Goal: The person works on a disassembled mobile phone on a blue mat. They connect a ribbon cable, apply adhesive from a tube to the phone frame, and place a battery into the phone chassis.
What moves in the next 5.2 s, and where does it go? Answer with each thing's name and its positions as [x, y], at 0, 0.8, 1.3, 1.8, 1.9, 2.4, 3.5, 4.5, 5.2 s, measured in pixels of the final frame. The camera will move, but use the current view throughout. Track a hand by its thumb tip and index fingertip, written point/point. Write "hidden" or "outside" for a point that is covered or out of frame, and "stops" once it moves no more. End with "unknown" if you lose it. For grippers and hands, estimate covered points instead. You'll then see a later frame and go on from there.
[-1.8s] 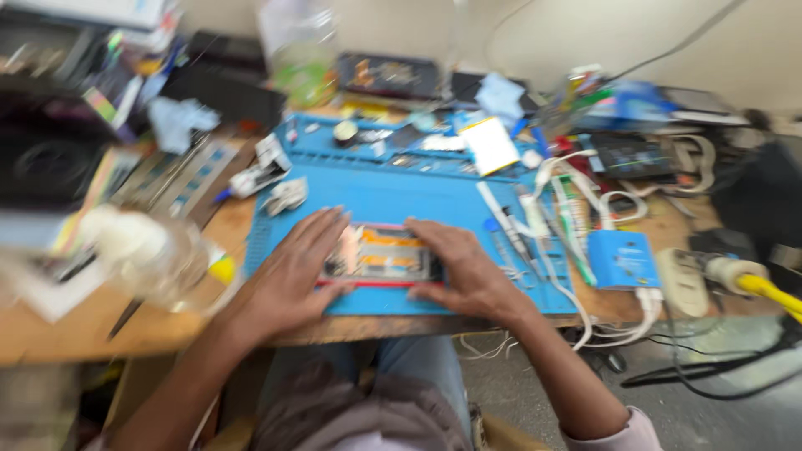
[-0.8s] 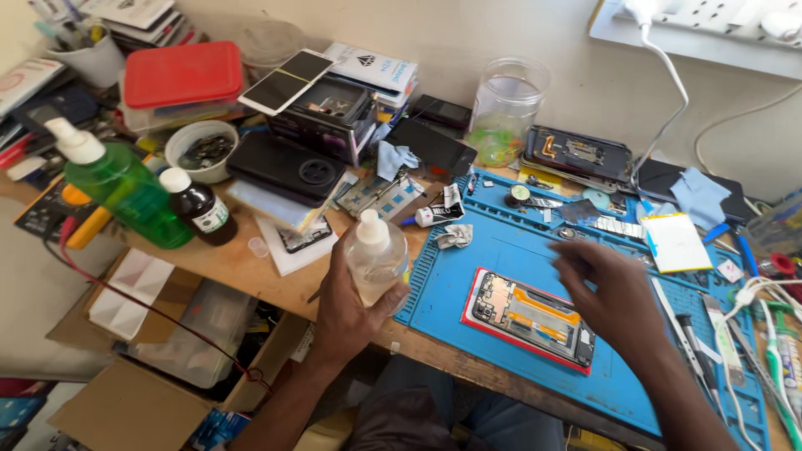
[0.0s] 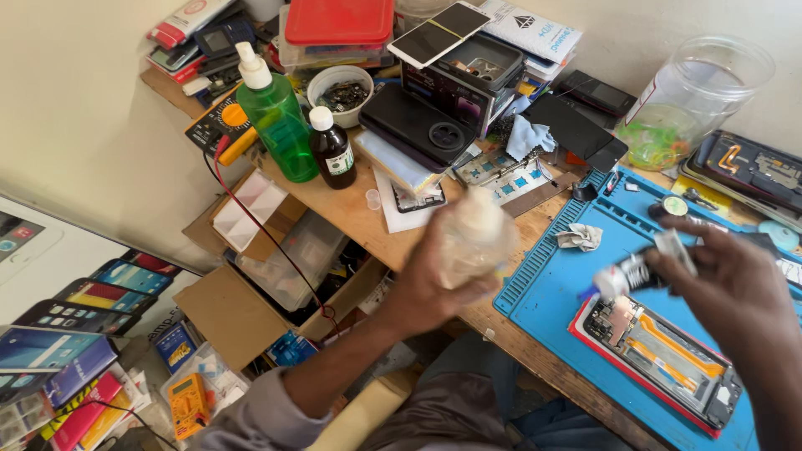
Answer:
clear spray bottle: [475, 241] [437, 196] [447, 199] stops
small clear bottle cap: [373, 199] [373, 199] [385, 202] [453, 140] [448, 147] stops
black and white glue tube: [642, 269] hidden hidden hidden hidden outside outside outside outside
blue glue tube cap: [586, 293] hidden hidden hidden hidden outside [602, 438] [608, 427] [624, 432]
left hand: [494, 282]/[466, 201] [457, 223]/[419, 160] [387, 192]/[387, 170] [455, 148]/[455, 127] [450, 154]/[448, 137] [462, 204]/[445, 171] outside/[623, 427] [604, 426]/[615, 406] [640, 440]/[624, 419]

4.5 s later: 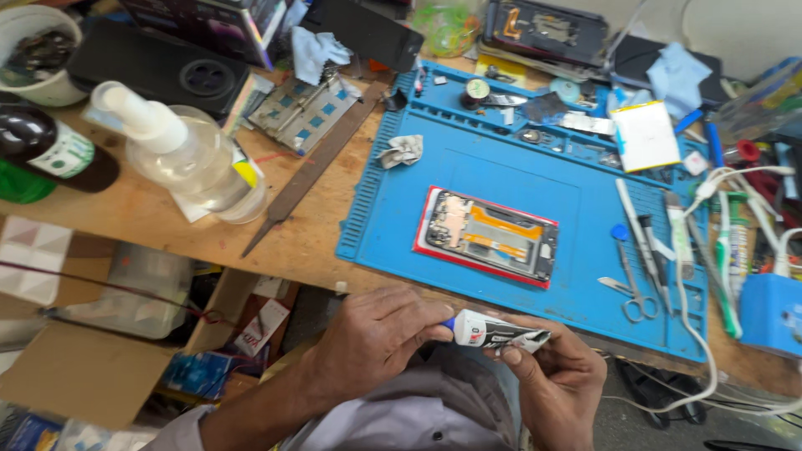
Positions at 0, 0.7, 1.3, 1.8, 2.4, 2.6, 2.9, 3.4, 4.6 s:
black and white glue tube: [497, 335] [512, 332] [543, 214] [531, 208] [536, 210] [538, 212] [545, 214] [556, 219] [621, 230]
blue glue tube cap: [446, 324] [458, 323] hidden hidden [436, 261] hidden hidden hidden hidden
left hand: [437, 329]/[439, 308] [461, 331]/[450, 315] [427, 260]/[422, 246] [432, 267]/[424, 259] [437, 272]/[428, 259] stops
right hand: [513, 342]/[517, 312] [521, 348]/[529, 320] [549, 219]/[557, 200] [532, 212]/[539, 197] [533, 213]/[541, 201] [535, 213]/[544, 203] [540, 216]/[550, 208] [551, 219]/[563, 212] [617, 236]/[626, 228]

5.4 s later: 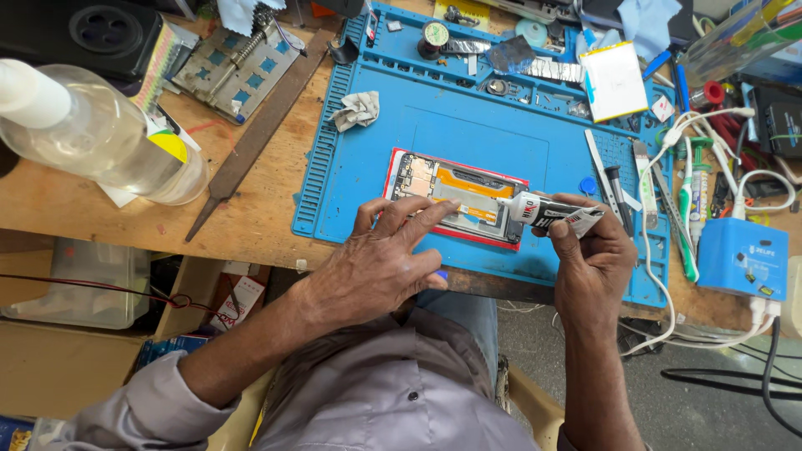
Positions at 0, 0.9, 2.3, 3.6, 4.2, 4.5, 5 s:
black and white glue tube: [551, 214] [486, 191] [516, 199] [631, 238] [596, 237] [597, 236] [580, 252]
blue glue tube cap: [441, 276] [439, 274] [441, 276] [384, 228] [451, 240] [446, 235] [463, 254]
left hand: [442, 293]/[421, 272] [437, 291]/[425, 262] [442, 292]/[423, 267] [398, 239]/[396, 218] [451, 253]/[452, 226] [444, 249]/[445, 224] [463, 264]/[469, 240]
right hand: [552, 223]/[558, 201] [481, 192]/[487, 175] [512, 199]/[523, 185] [665, 250]/[644, 228] [619, 247]/[614, 223] [619, 245]/[613, 221] [582, 262]/[587, 232]

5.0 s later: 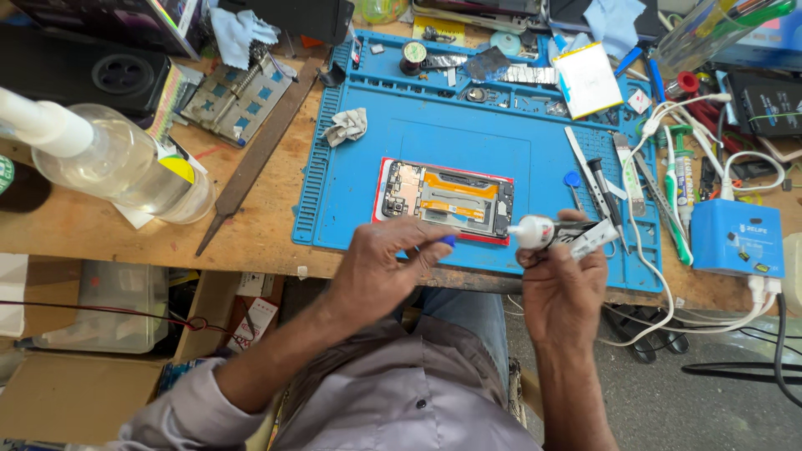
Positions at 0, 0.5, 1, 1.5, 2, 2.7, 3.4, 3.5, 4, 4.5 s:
black and white glue tube: [561, 234] [538, 232] [529, 233] [531, 231] [526, 236] [534, 234] [338, 150] [285, 133] [286, 111] [285, 111]
blue glue tube cap: [447, 242] [457, 231] [456, 232] [457, 231] [453, 236] [450, 240] [268, 166] [246, 157] [244, 139] [243, 121]
white phone battery with yellow edges: [588, 81] [588, 81] [588, 81] [588, 81] [588, 81] [588, 81] [588, 81] [588, 81] [580, 79] [634, 118]
left hand: [447, 251]/[452, 228] [459, 242]/[464, 229] [457, 242]/[462, 227] [457, 241]/[463, 228] [454, 244]/[460, 233] [449, 250]/[452, 229] [335, 190]/[311, 168] [291, 158]/[261, 140] [298, 157]/[280, 114] [406, 188]/[422, 173]
right hand: [564, 243]/[567, 215] [536, 240]/[541, 217] [527, 239]/[531, 217] [525, 240]/[530, 216] [521, 245]/[528, 221] [518, 247]/[535, 214] [521, 202]/[546, 154] [592, 159]/[613, 130] [564, 109]/[616, 58] [635, 138]/[633, 125]

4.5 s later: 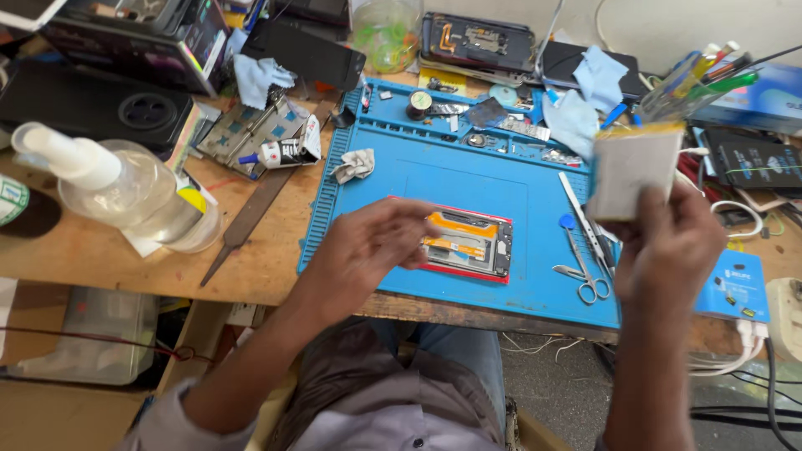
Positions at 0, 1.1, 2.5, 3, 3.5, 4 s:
white phone battery with yellow edges: [634, 172] [473, 223] [466, 145] [465, 145] [459, 143] [489, 193]
left hand: [416, 232]/[431, 217] [421, 270]/[425, 204] [443, 142]/[442, 133] [447, 146]/[448, 128] [438, 146]/[435, 131] [420, 206]/[412, 164]
right hand: [635, 190]/[633, 178] [486, 209]/[474, 201] [459, 184]/[488, 116] [508, 116]/[501, 111] [511, 128]/[514, 113] [516, 185]/[512, 172]

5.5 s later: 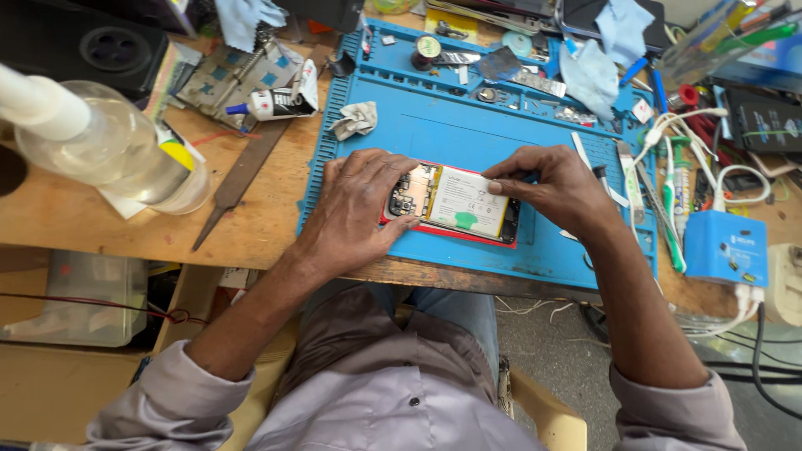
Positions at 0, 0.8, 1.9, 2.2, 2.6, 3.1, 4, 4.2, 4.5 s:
left hand: [413, 223]/[414, 160] [430, 237]/[435, 182] [418, 227]/[422, 175] [415, 228]/[417, 177] [412, 225]/[414, 175] [389, 226]/[412, 186] [391, 237]/[413, 196] [408, 252]/[434, 208] [433, 257]/[456, 206]
right hand: [490, 189]/[486, 176] [552, 191]/[558, 151] [444, 259]/[458, 192] [435, 240]/[447, 178] [425, 236]/[438, 175] [435, 226]/[437, 181] [478, 220]/[461, 188] [491, 242]/[482, 209] [477, 265]/[481, 217]

